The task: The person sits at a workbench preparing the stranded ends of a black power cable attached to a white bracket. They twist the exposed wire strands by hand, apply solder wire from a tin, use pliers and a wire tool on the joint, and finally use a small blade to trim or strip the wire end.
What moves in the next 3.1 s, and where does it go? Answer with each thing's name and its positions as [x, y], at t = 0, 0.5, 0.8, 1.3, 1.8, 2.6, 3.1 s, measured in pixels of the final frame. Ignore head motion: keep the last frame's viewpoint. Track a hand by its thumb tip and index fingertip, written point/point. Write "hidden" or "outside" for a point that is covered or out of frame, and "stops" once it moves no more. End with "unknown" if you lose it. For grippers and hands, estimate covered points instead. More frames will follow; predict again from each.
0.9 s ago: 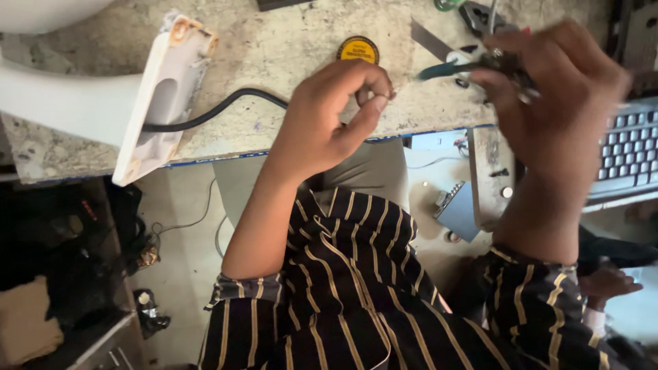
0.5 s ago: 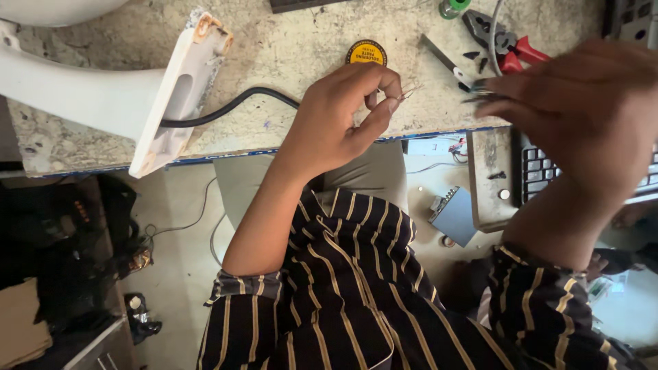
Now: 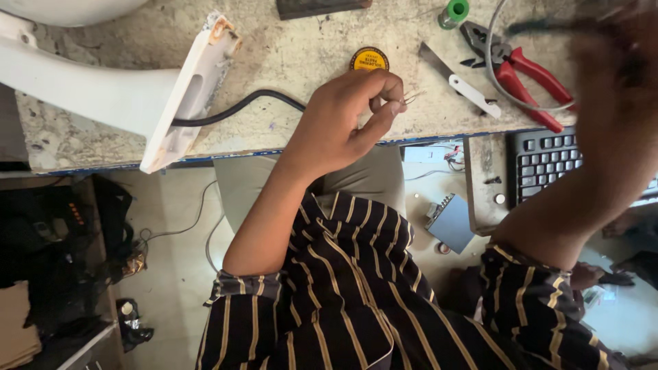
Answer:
black power cable: [265, 92] [267, 92] [268, 82] [314, 102] [308, 106] [303, 103] [302, 104]
teal-handled wire stripper: [571, 27] outside outside stops
small blade with white handle: [456, 81] [456, 81] [451, 69] [462, 35] [448, 52] [425, 80] [415, 88]
left hand: [399, 109]/[394, 103] [392, 103]/[389, 96] [403, 66]/[399, 56] [402, 75]/[402, 71] [397, 91]/[400, 87] [389, 92]/[392, 90] [386, 92]/[390, 88]
right hand: [563, 61]/[568, 51] [574, 5]/outside [446, 75]/[472, 59] [464, 60]/[467, 58] [417, 92]/[426, 63] [433, 93]/[440, 95] [426, 96]/[426, 82]

